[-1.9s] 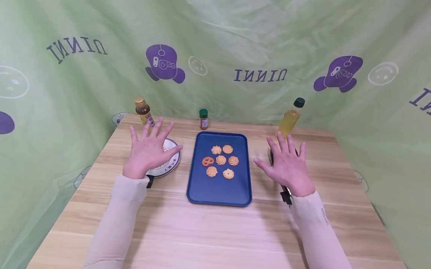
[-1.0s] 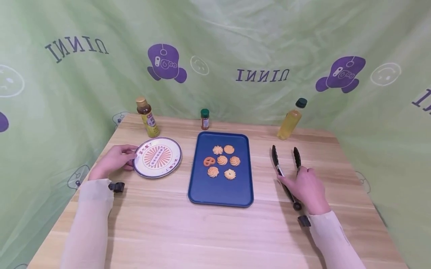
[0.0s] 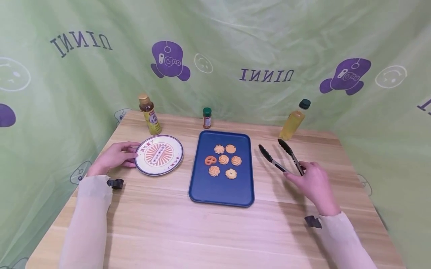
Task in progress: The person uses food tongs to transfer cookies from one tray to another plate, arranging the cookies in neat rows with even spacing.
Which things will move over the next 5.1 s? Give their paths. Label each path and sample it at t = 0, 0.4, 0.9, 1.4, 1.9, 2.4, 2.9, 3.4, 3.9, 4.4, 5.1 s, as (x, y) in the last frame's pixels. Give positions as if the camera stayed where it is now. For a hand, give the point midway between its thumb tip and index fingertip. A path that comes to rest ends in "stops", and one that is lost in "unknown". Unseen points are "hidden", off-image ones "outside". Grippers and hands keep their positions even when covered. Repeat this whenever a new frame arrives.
black and steel food tongs: (288, 164) (262, 158) (244, 156) (242, 157) (240, 157) (240, 157) (234, 154) (207, 150) (171, 151) (168, 153) (174, 150)
flower-shaped cookie: (219, 149) (219, 149) (219, 149) (219, 149) (219, 149) (218, 148) (213, 145) (190, 140) (153, 143) (152, 146) (153, 147)
right hand: (293, 168) (270, 161) (252, 160) (249, 161) (248, 161) (248, 163) (244, 159) (219, 153) (180, 153) (176, 157) (183, 154)

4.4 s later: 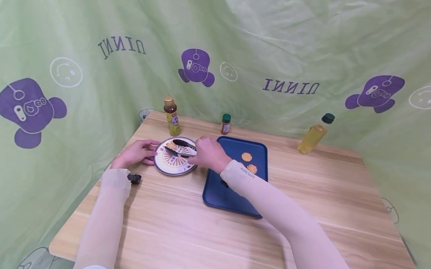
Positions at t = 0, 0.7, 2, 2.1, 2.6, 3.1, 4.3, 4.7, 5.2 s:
black and steel food tongs: (189, 152) (193, 149) (266, 161) (269, 161) (269, 167) (269, 166) (257, 162) (233, 156) (205, 153)
round cookie: (246, 157) (246, 157) (246, 157) (246, 157) (246, 157) (246, 157) (236, 152) (211, 148) (186, 146)
right hand: (194, 158) (200, 155) (272, 166) (275, 168) (277, 172) (277, 173) (264, 166) (238, 161) (211, 160)

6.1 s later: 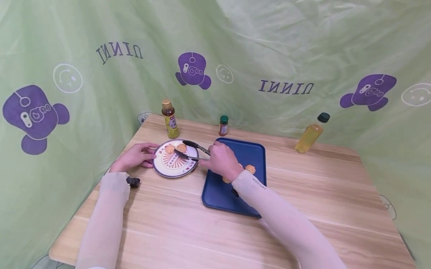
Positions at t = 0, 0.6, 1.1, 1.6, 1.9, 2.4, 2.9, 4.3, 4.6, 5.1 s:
black and steel food tongs: (199, 154) (204, 154) (216, 162) (236, 173) (242, 174) (243, 175) (243, 175) (199, 162) (186, 161) (181, 161)
pretzel-shaped cookie: (224, 167) (224, 167) (224, 167) (224, 167) (224, 167) (224, 167) (224, 167) (182, 157) (171, 156) (165, 156)
right hand: (206, 161) (212, 161) (225, 168) (243, 176) (250, 181) (252, 183) (251, 182) (207, 170) (195, 168) (188, 167)

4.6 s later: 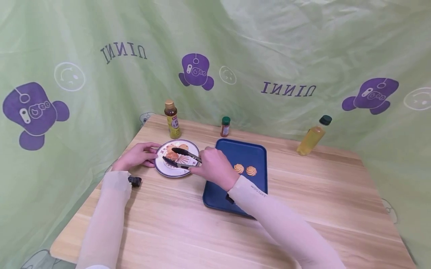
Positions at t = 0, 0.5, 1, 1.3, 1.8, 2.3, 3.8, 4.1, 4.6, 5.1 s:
black and steel food tongs: (188, 161) (183, 161) (181, 161) (182, 161) (187, 160) (207, 164) (261, 179) (261, 179) (261, 179) (259, 176)
right hand: (197, 168) (190, 167) (188, 167) (188, 167) (196, 168) (216, 172) (270, 186) (270, 186) (270, 185) (267, 183)

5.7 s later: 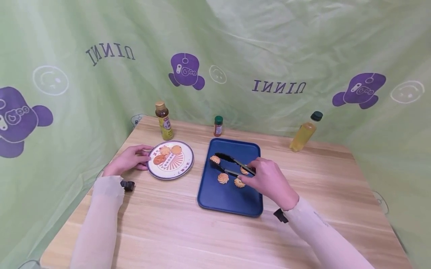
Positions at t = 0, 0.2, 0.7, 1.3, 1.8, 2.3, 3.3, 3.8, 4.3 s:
black and steel food tongs: (238, 170) (226, 167) (199, 165) (186, 165) (186, 165) (191, 166) (234, 176) (268, 181) (270, 182)
swirl cookie: (215, 159) (204, 158) (179, 158) (169, 159) stops
right hand: (244, 176) (233, 172) (206, 170) (196, 171) (196, 173) (201, 172) (243, 183) (277, 187) (280, 190)

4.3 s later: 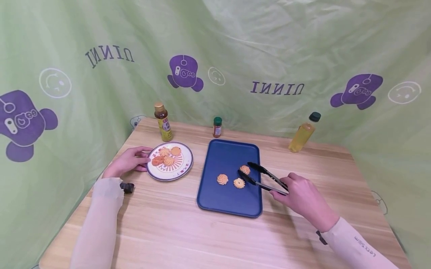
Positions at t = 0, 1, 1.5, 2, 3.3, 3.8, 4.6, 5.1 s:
black and steel food tongs: (269, 182) (268, 183) (266, 182) (250, 173) (198, 165) (198, 165) (205, 167) (221, 176)
swirl cookie: (244, 170) (245, 170) (244, 169) (227, 160) (180, 159) stops
right hand: (279, 191) (278, 191) (276, 190) (257, 180) (206, 171) (206, 171) (213, 174) (229, 182)

